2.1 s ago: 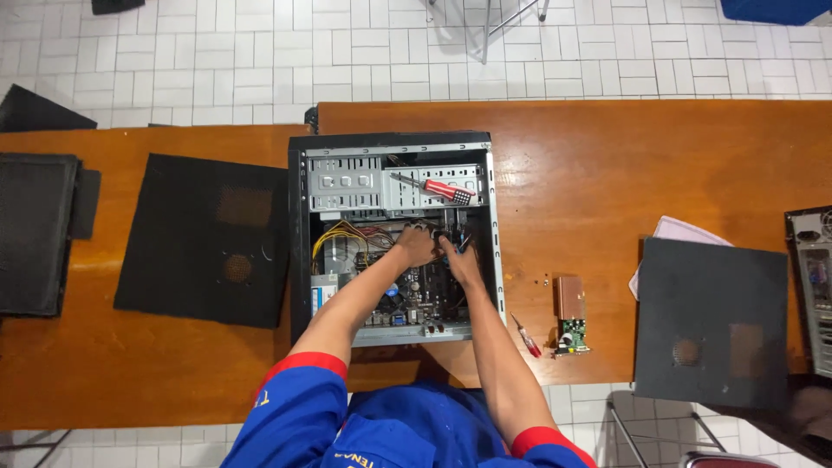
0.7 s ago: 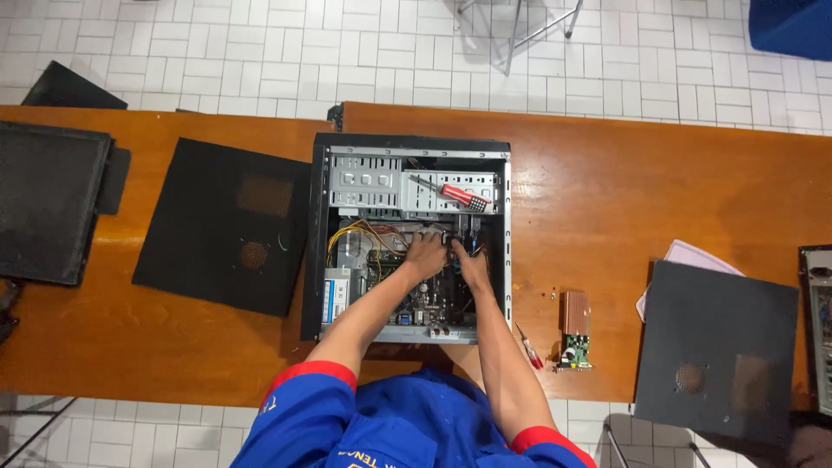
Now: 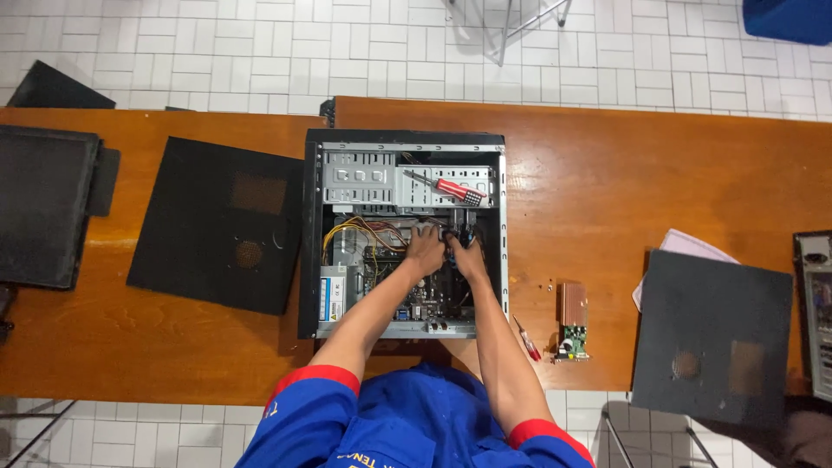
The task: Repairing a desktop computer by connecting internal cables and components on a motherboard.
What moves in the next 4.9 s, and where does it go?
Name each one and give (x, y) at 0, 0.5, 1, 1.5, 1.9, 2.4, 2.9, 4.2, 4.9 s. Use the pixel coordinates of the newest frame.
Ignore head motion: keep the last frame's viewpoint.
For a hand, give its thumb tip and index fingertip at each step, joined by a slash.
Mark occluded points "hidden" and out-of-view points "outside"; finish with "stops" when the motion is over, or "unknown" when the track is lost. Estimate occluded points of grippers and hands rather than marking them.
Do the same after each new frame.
red and blue coiled SATA cables: (469, 238) (468, 238) (460, 248) (461, 261) stops
left hand: (443, 252)/(436, 252) (422, 268)/(425, 259) (335, 292)/(336, 270) (338, 294)/(339, 271) (336, 291)/(338, 270) (381, 287)/(385, 270) (393, 253)/(366, 264) (359, 246)/(357, 243) (354, 250)/(352, 256)
right hand: (446, 229)/(463, 233) (446, 229)/(463, 232) (454, 258)/(489, 234) (406, 237)/(410, 234) (415, 228)/(415, 223) (412, 225)/(417, 225) (399, 237)/(406, 231) (389, 236)/(391, 233) (389, 237)/(391, 236)

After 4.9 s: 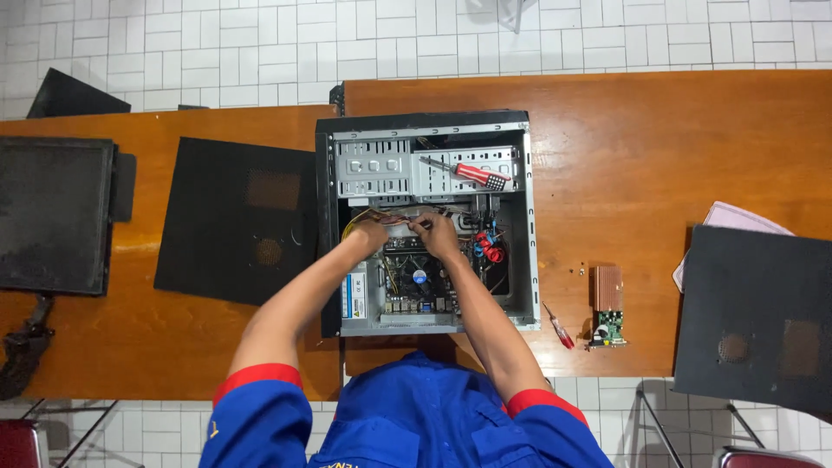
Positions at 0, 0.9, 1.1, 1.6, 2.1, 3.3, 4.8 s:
left hand: (375, 239)/(373, 246) (387, 232)/(393, 231) (391, 229)/(394, 230) (387, 228)/(388, 232) (388, 226)/(387, 233) (395, 237)/(399, 235) (425, 247)/(423, 242)

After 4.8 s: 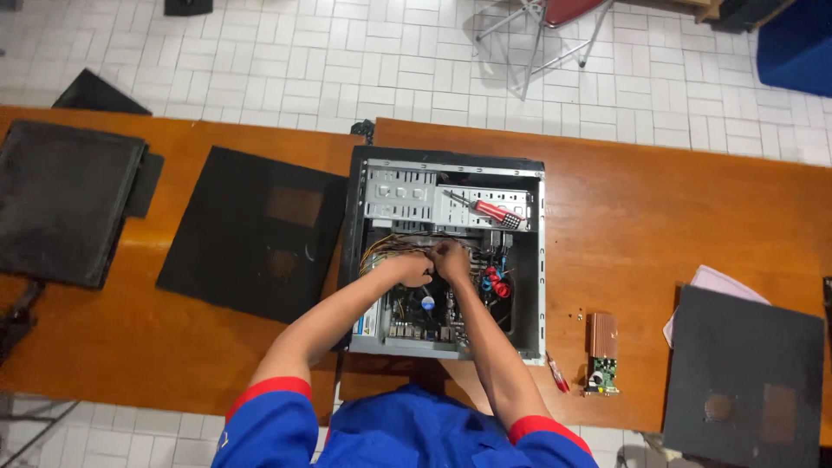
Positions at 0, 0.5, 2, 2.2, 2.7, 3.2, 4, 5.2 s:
left hand: (435, 279)/(432, 274) (434, 281)/(434, 274) (360, 300)/(365, 280) stops
right hand: (432, 251)/(431, 251) (431, 263)/(431, 261) (542, 343)/(553, 339) (485, 317)/(489, 311) (424, 319)/(428, 294) (443, 294)/(441, 289) (440, 284)/(454, 281) (401, 283)/(415, 267)

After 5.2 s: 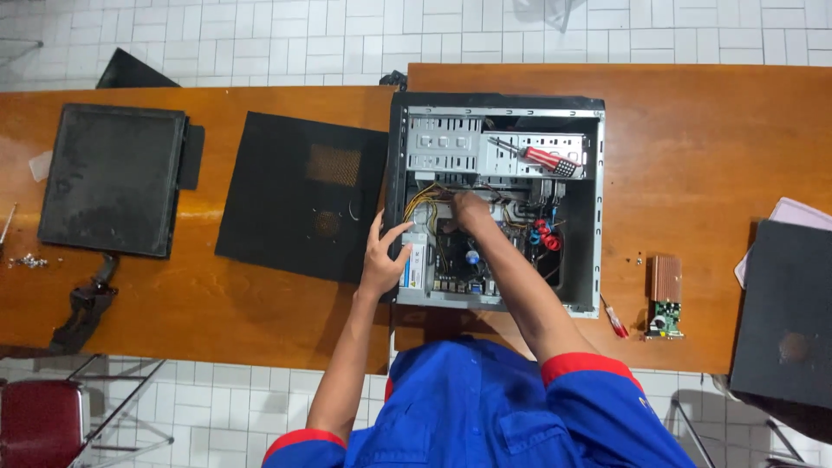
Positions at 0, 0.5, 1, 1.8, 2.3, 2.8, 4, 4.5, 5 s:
right hand: (446, 234)/(458, 218) (427, 231)/(432, 232) (439, 233)/(442, 237) (441, 234)/(444, 237) (448, 235)/(445, 232) (482, 230)/(490, 226) (493, 230)/(500, 226) stops

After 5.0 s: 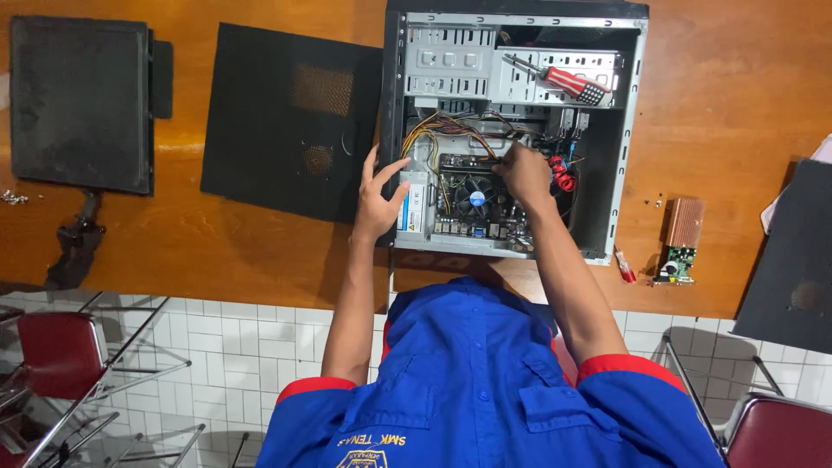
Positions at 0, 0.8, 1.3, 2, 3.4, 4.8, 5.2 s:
left hand: (407, 181)/(409, 159) (410, 180)/(413, 158) (409, 180)/(413, 158) (408, 182)/(410, 159) (405, 183)/(410, 162) (529, 150)/(530, 144) (524, 142)/(518, 148)
right hand: (499, 168)/(506, 161) (452, 212)/(440, 190) (453, 213)/(444, 198) (442, 173)/(436, 172) (511, 177)/(504, 165) (542, 270)/(551, 252) (539, 264)/(549, 250)

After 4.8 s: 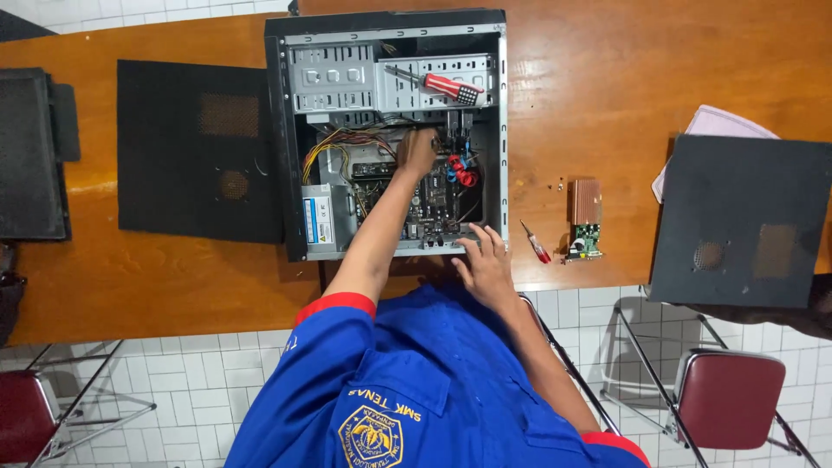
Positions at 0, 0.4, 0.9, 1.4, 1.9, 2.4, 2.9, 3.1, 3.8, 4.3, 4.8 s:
left hand: (436, 148)/(437, 143) (430, 141)/(426, 148) (432, 159)/(423, 143) (425, 155)/(416, 160) (431, 148)/(416, 134) (441, 137)/(421, 125) (441, 147)/(434, 157) (437, 149)/(431, 152) (429, 148)/(421, 134) (424, 145)/(413, 142) (426, 147)/(420, 152)

